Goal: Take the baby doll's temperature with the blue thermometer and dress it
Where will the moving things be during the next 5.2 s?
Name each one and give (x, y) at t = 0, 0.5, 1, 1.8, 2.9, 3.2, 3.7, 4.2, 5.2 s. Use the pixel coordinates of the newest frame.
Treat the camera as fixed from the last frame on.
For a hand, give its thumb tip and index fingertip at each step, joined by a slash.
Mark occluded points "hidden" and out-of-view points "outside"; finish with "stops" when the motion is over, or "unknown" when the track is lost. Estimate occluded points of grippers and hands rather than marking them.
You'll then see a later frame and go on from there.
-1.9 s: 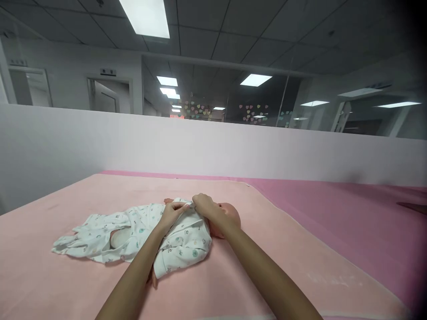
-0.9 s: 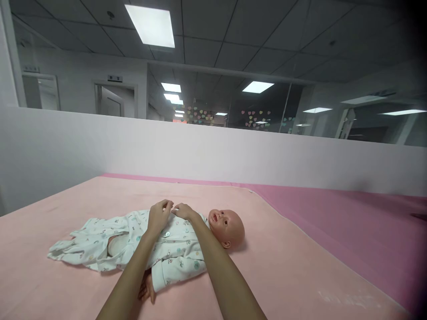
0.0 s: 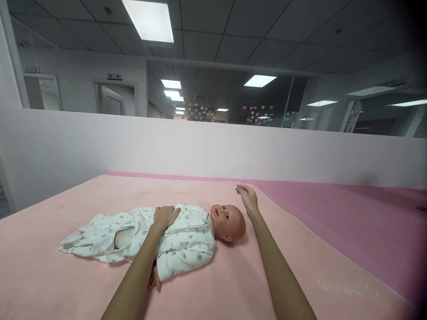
right hand: (235, 188)/(233, 185) (230, 205)/(223, 212) (226, 204)/(221, 208) (228, 206)/(227, 213) (228, 205)/(228, 212) (228, 203)/(227, 210) (228, 203)/(224, 204) (228, 204)/(225, 208) (228, 204)/(226, 211)

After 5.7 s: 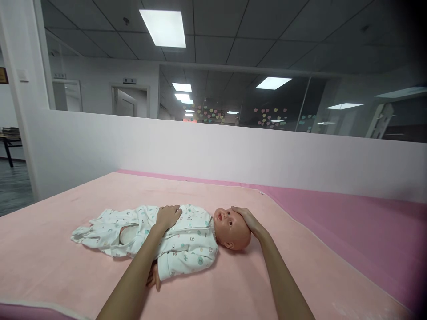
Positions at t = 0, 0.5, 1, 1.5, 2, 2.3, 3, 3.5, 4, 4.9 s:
blue and clear thermometer: hidden hidden hidden hidden (206, 210) (210, 206) (196, 217) (192, 219) (222, 229) (227, 263)
left hand: (180, 209)/(180, 212) (185, 208)/(186, 195) (196, 211)/(199, 213) (196, 209)/(199, 214) (195, 210)/(197, 217) (195, 214)/(198, 211) (176, 214)/(178, 217) (170, 215)/(173, 216) (186, 200)/(190, 202) (209, 227)/(214, 223)
right hand: (232, 207)/(231, 214) (232, 208)/(232, 215) (235, 203)/(233, 202) (202, 213)/(202, 213) (222, 203)/(221, 215) (233, 204)/(229, 216) (216, 218)/(210, 226) (214, 222)/(208, 229) (245, 242)/(241, 240) (231, 277)/(238, 294)

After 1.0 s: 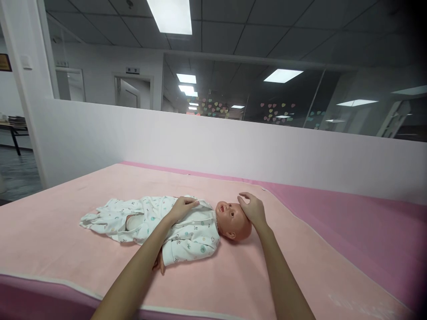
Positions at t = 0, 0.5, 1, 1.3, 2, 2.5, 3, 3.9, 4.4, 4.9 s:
blue and clear thermometer: hidden hidden (210, 203) (214, 199) (200, 209) (196, 211) (226, 221) (229, 253) (231, 262) (231, 262)
left hand: (200, 203)/(202, 206) (200, 201)/(202, 206) (199, 202)/(200, 210) (199, 206)/(202, 204) (181, 205)/(183, 208) (176, 206)/(177, 207) (191, 193)/(194, 194) (213, 219)/(218, 215) (214, 223)/(217, 217) (215, 223)/(215, 212)
right hand: (239, 197)/(237, 197) (205, 206)/(205, 206) (227, 197)/(225, 208) (237, 198)/(233, 209) (220, 210)/(214, 218) (218, 215)/(212, 221) (249, 234)/(244, 233) (232, 266)/(239, 282) unknown

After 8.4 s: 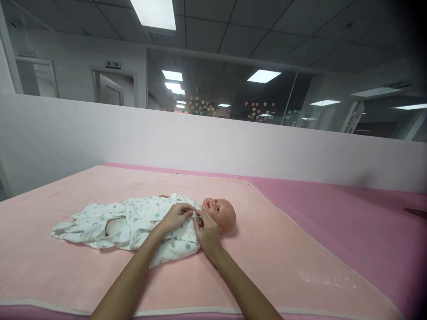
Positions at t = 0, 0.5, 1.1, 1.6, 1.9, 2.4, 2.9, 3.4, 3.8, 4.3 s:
left hand: (193, 212)/(200, 210) (192, 213)/(200, 209) (192, 213)/(200, 212) (192, 212)/(198, 212) (189, 214)/(194, 214) (193, 213)/(192, 216) (192, 211)/(191, 217) (188, 207)/(193, 206) (180, 211)/(183, 209) (180, 208)/(180, 210)
right hand: (196, 217)/(194, 214) (196, 218)/(194, 213) (197, 218)/(195, 215) (197, 219)/(197, 218) (196, 219)/(197, 217) (195, 219)/(196, 218) (199, 217)/(195, 216) (198, 219)/(193, 210) (184, 217)/(178, 218) (183, 216)/(179, 217)

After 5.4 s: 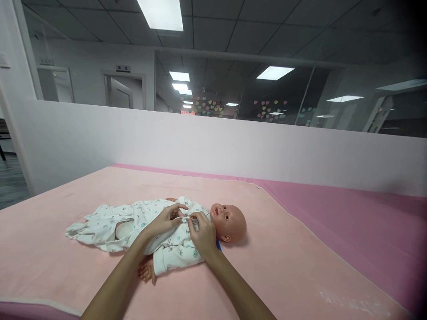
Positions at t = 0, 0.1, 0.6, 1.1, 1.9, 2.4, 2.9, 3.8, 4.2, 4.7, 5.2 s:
left hand: (186, 218)/(190, 207) (186, 220)/(190, 208) (182, 219)/(188, 205) (171, 216)/(174, 212) (168, 218)/(172, 206) (167, 224)/(172, 203) (167, 220)/(172, 205) (167, 223)/(172, 206) (167, 223)/(172, 210) (166, 223)/(173, 203) (166, 222)/(172, 200)
right hand: (190, 219)/(189, 219) (188, 222)/(187, 219) (186, 222)/(190, 219) (187, 220)/(183, 215) (172, 224)/(171, 223) (173, 220)/(170, 220) (176, 216)/(175, 217) (174, 220)/(171, 219) stops

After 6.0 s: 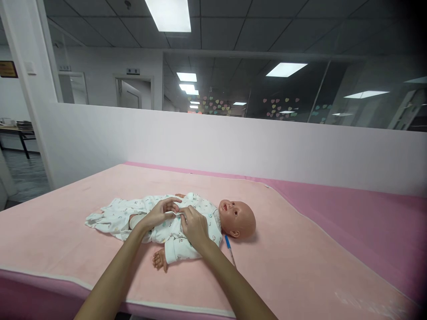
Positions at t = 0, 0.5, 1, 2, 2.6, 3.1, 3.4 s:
blue and clear thermometer: (230, 251) (230, 251) (230, 251) (230, 251) (232, 258) (194, 198) (191, 205)
left hand: (177, 216)/(183, 202) (178, 210)/(181, 201) (177, 210)/(180, 200) (176, 203)/(175, 207) (166, 197)/(168, 192) (177, 206)/(176, 193) (182, 206)/(185, 198)
right hand: (183, 215)/(180, 214) (183, 213)/(182, 212) (186, 211)/(184, 209) (186, 212)/(183, 206) (248, 279)/(244, 283) (212, 199)/(207, 205) (200, 204)/(198, 209)

